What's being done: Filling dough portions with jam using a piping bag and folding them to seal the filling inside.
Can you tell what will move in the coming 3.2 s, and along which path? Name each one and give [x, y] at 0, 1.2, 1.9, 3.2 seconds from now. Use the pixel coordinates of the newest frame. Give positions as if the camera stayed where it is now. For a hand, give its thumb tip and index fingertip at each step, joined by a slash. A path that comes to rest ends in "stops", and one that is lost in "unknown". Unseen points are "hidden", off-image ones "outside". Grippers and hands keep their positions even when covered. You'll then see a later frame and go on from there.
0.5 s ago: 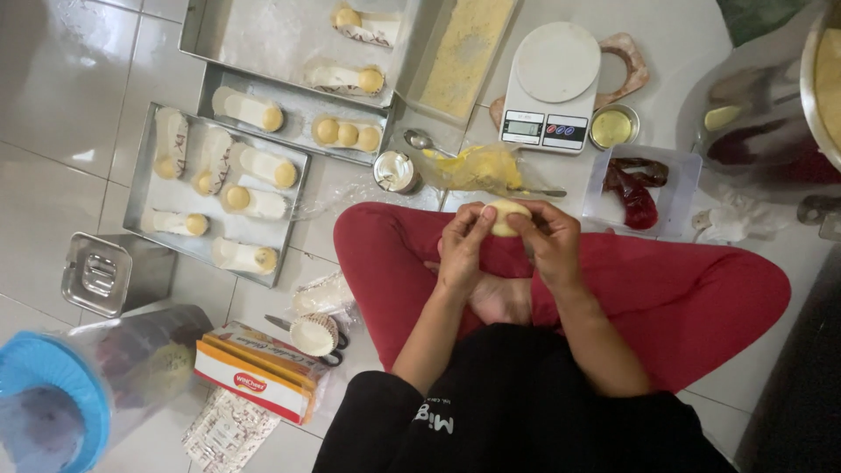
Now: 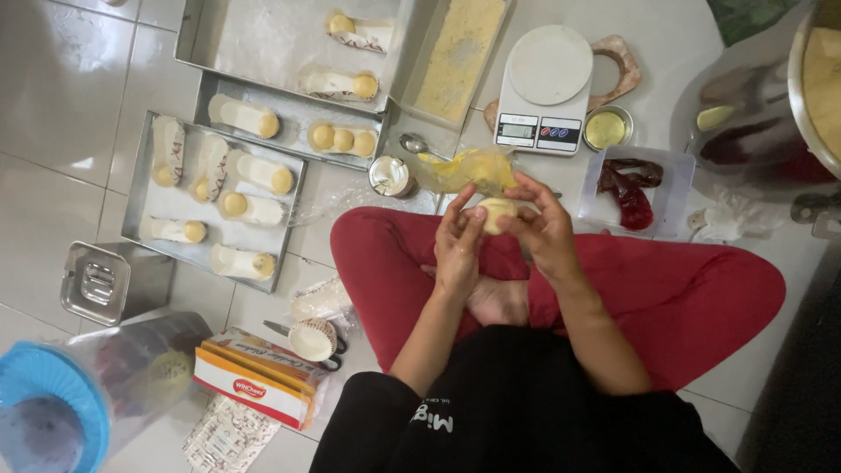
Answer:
left hand: [482, 212]/[469, 189] [484, 214]/[481, 192] [469, 204]/[463, 185] [485, 219]/[488, 195]
right hand: [496, 220]/[517, 177] [498, 225]/[509, 181] [513, 212]/[512, 200] [503, 221]/[504, 213]

